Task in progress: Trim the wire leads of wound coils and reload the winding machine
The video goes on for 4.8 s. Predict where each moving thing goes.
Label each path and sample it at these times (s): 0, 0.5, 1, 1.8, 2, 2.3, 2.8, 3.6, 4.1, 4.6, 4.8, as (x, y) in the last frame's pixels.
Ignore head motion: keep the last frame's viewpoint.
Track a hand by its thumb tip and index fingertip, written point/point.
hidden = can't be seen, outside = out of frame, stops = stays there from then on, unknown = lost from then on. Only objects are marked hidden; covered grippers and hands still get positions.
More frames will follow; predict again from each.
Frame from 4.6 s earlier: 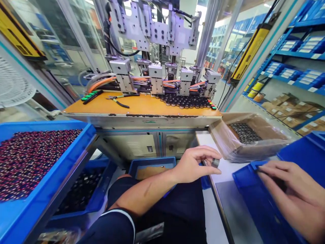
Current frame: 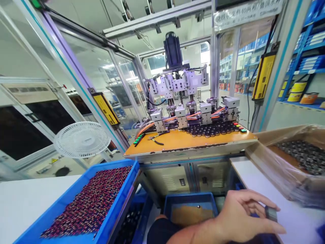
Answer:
silver metal stator core: (271, 213) (261, 208) (286, 223) (306, 239) (311, 243) outside outside (181, 185) (168, 132) (158, 101) (156, 94)
black plastic end cap: hidden hidden (319, 242) outside outside outside outside hidden hidden hidden hidden
left hand: outside/(281, 209) (283, 235)/(270, 204) outside/(299, 220) outside/(311, 233) outside/(318, 239) outside outside (182, 196)/(183, 180) (170, 134)/(168, 129) (153, 99)/(162, 105) (151, 91)/(157, 96)

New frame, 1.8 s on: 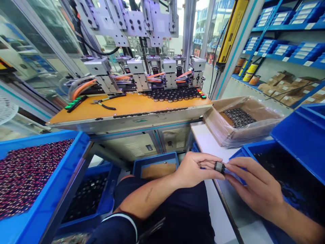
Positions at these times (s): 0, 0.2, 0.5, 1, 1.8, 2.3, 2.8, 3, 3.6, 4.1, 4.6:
silver metal stator core: (219, 167) (221, 168) (216, 177) (189, 203) (127, 148) (116, 92) (80, 28) (66, 5) (109, 68) (142, 94) hidden
black plastic end cap: (223, 168) (226, 170) (221, 179) (194, 208) hidden hidden hidden hidden hidden hidden hidden
black-handled wire cutters: (104, 103) (104, 103) (104, 103) (104, 103) (104, 103) (104, 103) (104, 103) (104, 103) (104, 103) (101, 105) (95, 107)
left hand: (227, 181)/(223, 163) (231, 186)/(225, 165) (223, 203)/(220, 172) outside/(199, 194) (127, 158)/(130, 143) (117, 94)/(115, 87) (66, 19)/(94, 42) outside/(71, 13) (104, 67)/(108, 71) (104, 102)/(101, 110) (91, 108)/(94, 118)
right hand: (229, 173)/(225, 168) (230, 176)/(227, 171) (229, 188)/(222, 181) (206, 224)/(197, 214) unknown

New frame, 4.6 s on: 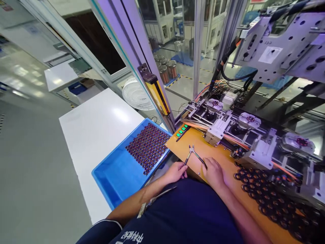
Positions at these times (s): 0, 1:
black-handled wire cutters: (192, 155) (240, 136)
left hand: (190, 165)/(187, 173) (201, 159)/(199, 155)
right hand: (200, 162)/(202, 160) (246, 131)/(232, 139)

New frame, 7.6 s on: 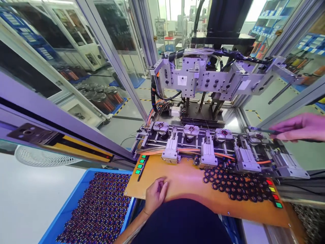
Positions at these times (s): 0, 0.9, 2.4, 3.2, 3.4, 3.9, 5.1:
black-handled wire cutters: hidden (179, 182) (184, 175) stops
copper wound coil: (160, 125) (160, 125) hidden (154, 170) (159, 178) hidden (163, 176)
copper wound coil: (191, 129) (191, 129) (191, 126) (177, 170) (172, 185) hidden (166, 172)
copper wound coil: (224, 133) (224, 133) (224, 133) (224, 133) (224, 133) (224, 133) (184, 148)
copper wound coil: (258, 136) hidden hidden hidden hidden hidden (265, 137)
left hand: (166, 182)/(166, 180) (174, 193)/(175, 188) unknown

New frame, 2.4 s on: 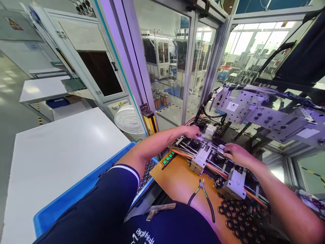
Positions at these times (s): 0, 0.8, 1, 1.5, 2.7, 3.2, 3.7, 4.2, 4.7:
copper wound coil: hidden (178, 168) (177, 179) hidden (178, 179) stops
copper wound coil: (223, 148) (196, 180) (187, 190) hidden (182, 177) stops
copper wound coil: (261, 171) (261, 171) (261, 171) (261, 171) (220, 160) (181, 187) (180, 185) stops
copper wound coil: hidden hidden hidden hidden (323, 202) (186, 182) (185, 181) stops
black-capped stator core: hidden hidden hidden hidden hidden hidden hidden (211, 211) (200, 196)
right hand: (222, 154)/(223, 153) (217, 164)/(217, 163) (188, 189)/(187, 192) (286, 212)/(285, 202) (322, 208)/(318, 207) (184, 192)/(183, 191) (224, 217)/(225, 214) (212, 216)/(211, 213) (203, 202)/(200, 201)

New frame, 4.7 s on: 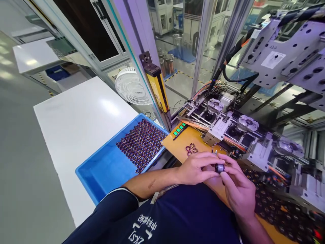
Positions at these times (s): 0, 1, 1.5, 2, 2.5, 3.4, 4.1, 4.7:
black-capped stator core: (220, 168) (217, 101) (215, 102) stops
black-capped stator core: hidden hidden hidden hidden hidden (250, 188) (265, 127) (247, 120)
left hand: (222, 177)/(226, 164) (197, 153)/(199, 146) (197, 152)/(199, 146) (200, 157)/(196, 142) (217, 115)/(218, 104) (245, 195)/(249, 180) (204, 160)/(205, 144) (201, 162)/(197, 140)
right hand: (221, 174)/(219, 172) (217, 103)/(216, 105) (216, 105)/(216, 106) unknown

